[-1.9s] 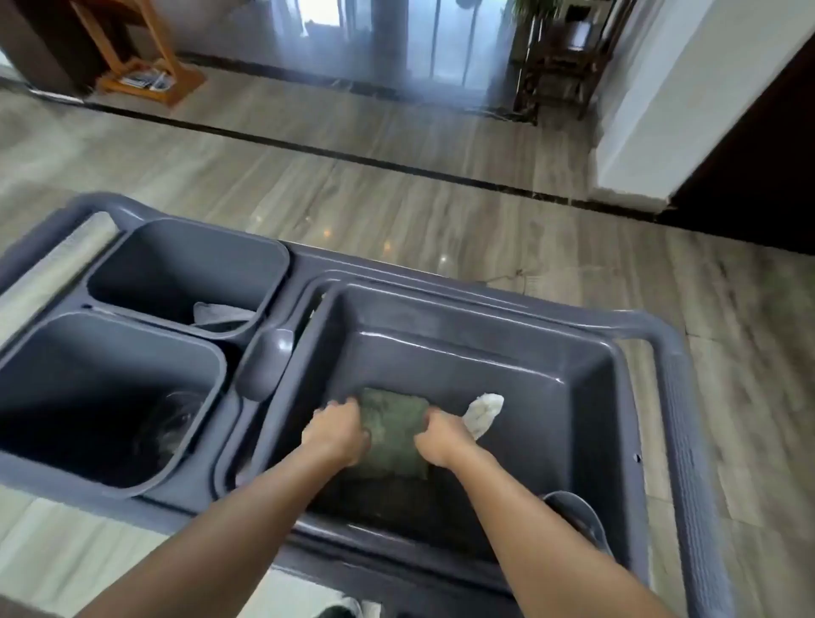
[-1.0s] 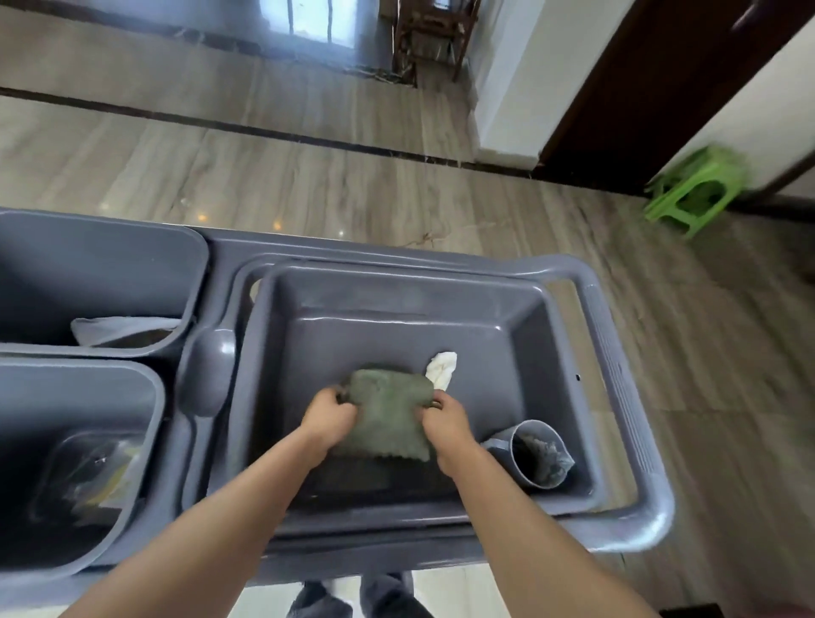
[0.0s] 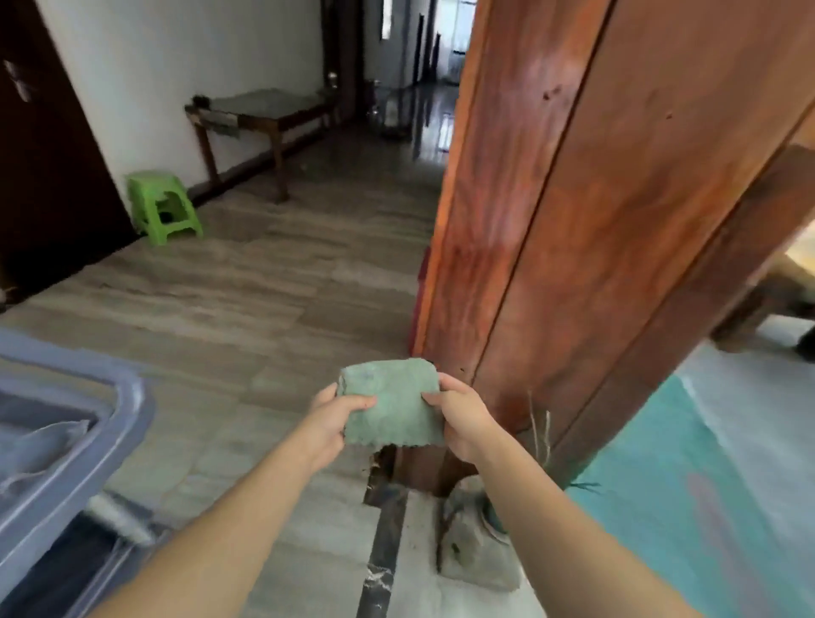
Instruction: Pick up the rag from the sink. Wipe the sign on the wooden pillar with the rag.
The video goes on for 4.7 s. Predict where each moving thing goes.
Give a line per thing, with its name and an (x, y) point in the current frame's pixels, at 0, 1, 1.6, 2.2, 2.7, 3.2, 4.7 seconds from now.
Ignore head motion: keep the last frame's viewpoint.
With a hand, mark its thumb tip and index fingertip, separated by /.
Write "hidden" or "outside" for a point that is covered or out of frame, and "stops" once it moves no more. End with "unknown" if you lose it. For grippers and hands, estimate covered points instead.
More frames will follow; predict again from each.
green rag: (391, 403) (622, 131) outside outside outside outside outside
left hand: (375, 407)/(373, 386) (598, 125)/(602, 93) outside outside outside outside outside
right hand: (425, 398)/(412, 382) (685, 117)/(672, 93) outside outside outside outside outside

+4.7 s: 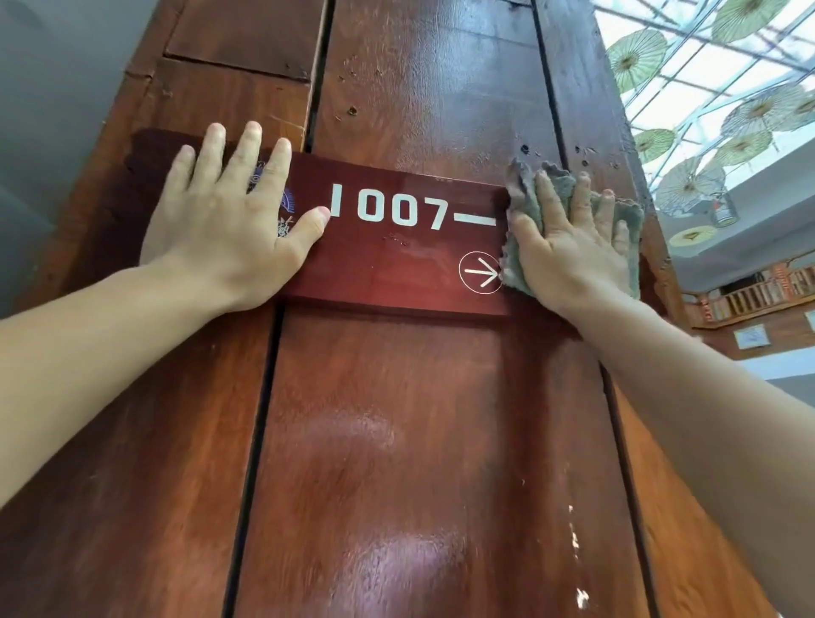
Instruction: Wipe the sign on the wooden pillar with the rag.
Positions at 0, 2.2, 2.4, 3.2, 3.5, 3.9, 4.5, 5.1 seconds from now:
green rag: (569, 229) (314, 262) (372, 215) (205, 246) (256, 180) (340, 218) (396, 223) (503, 270)
left hand: (321, 208)/(275, 136) (180, 206)/(179, 140) (168, 232)/(156, 164) (193, 306)/(83, 180) (198, 300)/(76, 180) (209, 304)/(100, 188) (232, 257)/(164, 190) (328, 234)/(197, 171)
right hand: (515, 215)/(534, 171) (263, 260)/(257, 188) (336, 209)/(317, 150) (139, 256)/(101, 193) (179, 156)/(201, 105) (280, 204)/(297, 148) (337, 205)/(358, 155) (458, 281)/(435, 222)

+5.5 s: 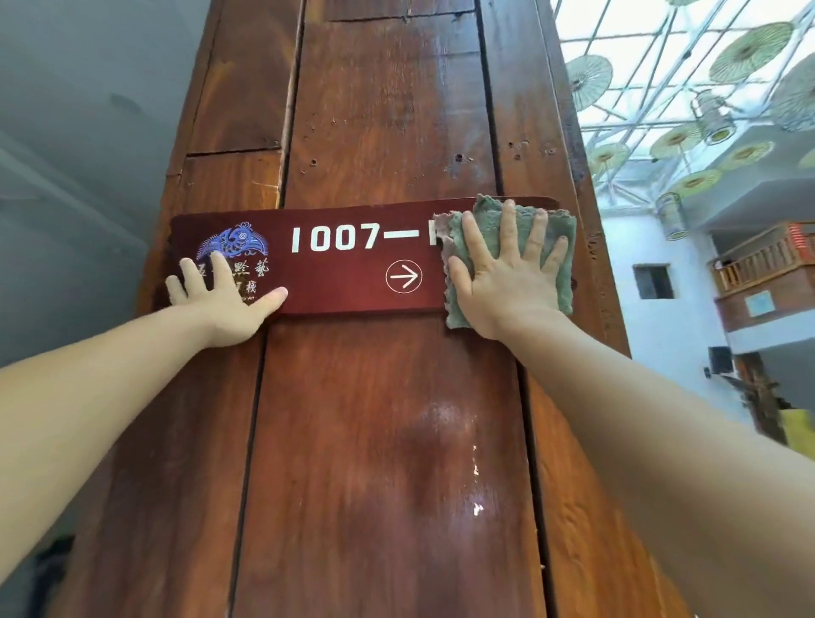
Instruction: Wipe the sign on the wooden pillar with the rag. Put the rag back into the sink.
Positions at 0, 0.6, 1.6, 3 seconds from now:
green rag: (506, 261) (434, 567) hidden hidden
left hand: (285, 289)/(212, 254) (445, 454)/(471, 488) unknown
right hand: (456, 253)/(472, 210) (413, 557)/(365, 496) unknown

